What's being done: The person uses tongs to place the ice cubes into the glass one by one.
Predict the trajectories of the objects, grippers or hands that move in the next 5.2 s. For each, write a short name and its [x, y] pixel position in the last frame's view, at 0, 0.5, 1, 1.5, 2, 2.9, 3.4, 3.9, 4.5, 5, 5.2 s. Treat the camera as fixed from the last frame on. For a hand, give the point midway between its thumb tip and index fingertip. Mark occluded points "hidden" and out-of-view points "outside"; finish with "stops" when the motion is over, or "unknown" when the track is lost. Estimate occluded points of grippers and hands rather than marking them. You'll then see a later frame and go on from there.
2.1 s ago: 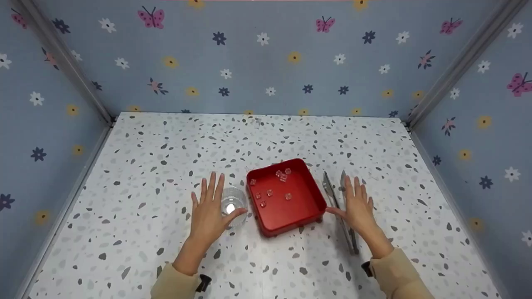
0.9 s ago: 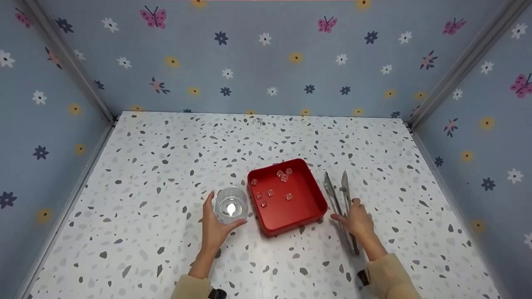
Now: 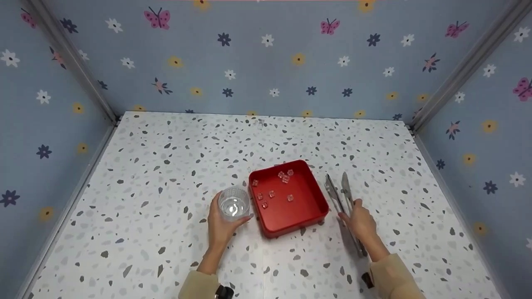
metal tongs: [347, 211] [352, 207] [357, 201] [350, 199] [338, 202] [323, 207] stops
right hand: [341, 205] [343, 200] [349, 194] [340, 191] [327, 194] [313, 200] stops

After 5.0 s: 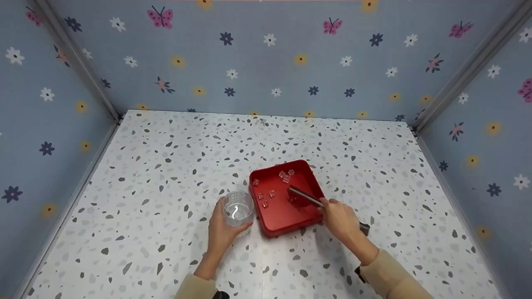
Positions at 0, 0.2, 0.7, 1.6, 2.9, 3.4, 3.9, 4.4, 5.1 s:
metal tongs: [327, 207] [326, 207] [324, 205] [307, 205] [281, 211] [281, 210] [289, 209] [301, 205] [312, 198]
right hand: [314, 202] [313, 201] [311, 198] [295, 198] [269, 206] [269, 205] [279, 202] [290, 197] [303, 190]

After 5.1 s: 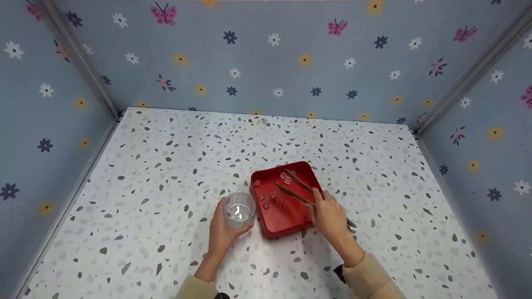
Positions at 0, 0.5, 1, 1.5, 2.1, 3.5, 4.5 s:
metal tongs: [314, 200] [315, 198] [314, 197] [314, 197] [314, 197] [313, 198] [300, 207]
right hand: [305, 192] [305, 190] [304, 188] [303, 188] [304, 190] [302, 190] [288, 199]

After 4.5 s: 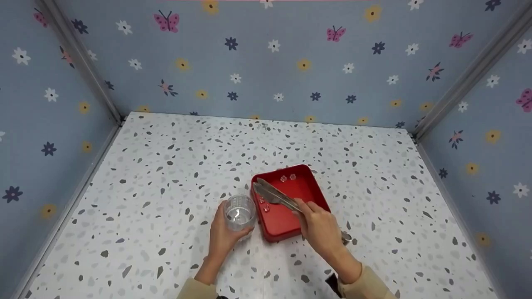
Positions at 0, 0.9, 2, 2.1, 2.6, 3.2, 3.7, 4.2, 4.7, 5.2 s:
metal tongs: [300, 209] [286, 218] [299, 213] [301, 211] stops
right hand: [288, 202] [273, 212] [287, 204] [289, 203] [294, 201] [293, 202] [291, 203] stops

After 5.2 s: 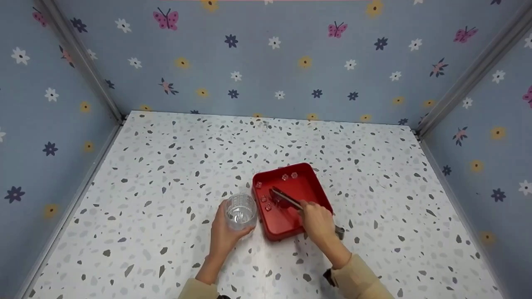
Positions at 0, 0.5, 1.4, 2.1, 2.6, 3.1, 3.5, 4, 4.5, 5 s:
metal tongs: [306, 210] [308, 210] [309, 208] [299, 210] [292, 213] [286, 215] [285, 215] [291, 213] [299, 212] [305, 213]
right hand: [295, 205] [296, 205] [296, 200] [286, 203] [279, 206] [273, 207] [271, 208] [277, 206] [285, 204] [292, 205]

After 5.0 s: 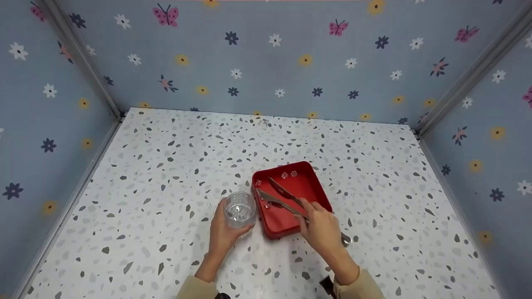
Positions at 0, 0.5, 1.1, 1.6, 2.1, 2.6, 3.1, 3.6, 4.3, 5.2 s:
metal tongs: [304, 212] [306, 215] [302, 216] [300, 214] [299, 215] [300, 214] [302, 215] [305, 214] [304, 212] [290, 213]
right hand: [291, 204] [294, 207] [291, 212] [289, 210] [287, 210] [288, 211] [291, 211] [293, 205] [290, 204] [274, 206]

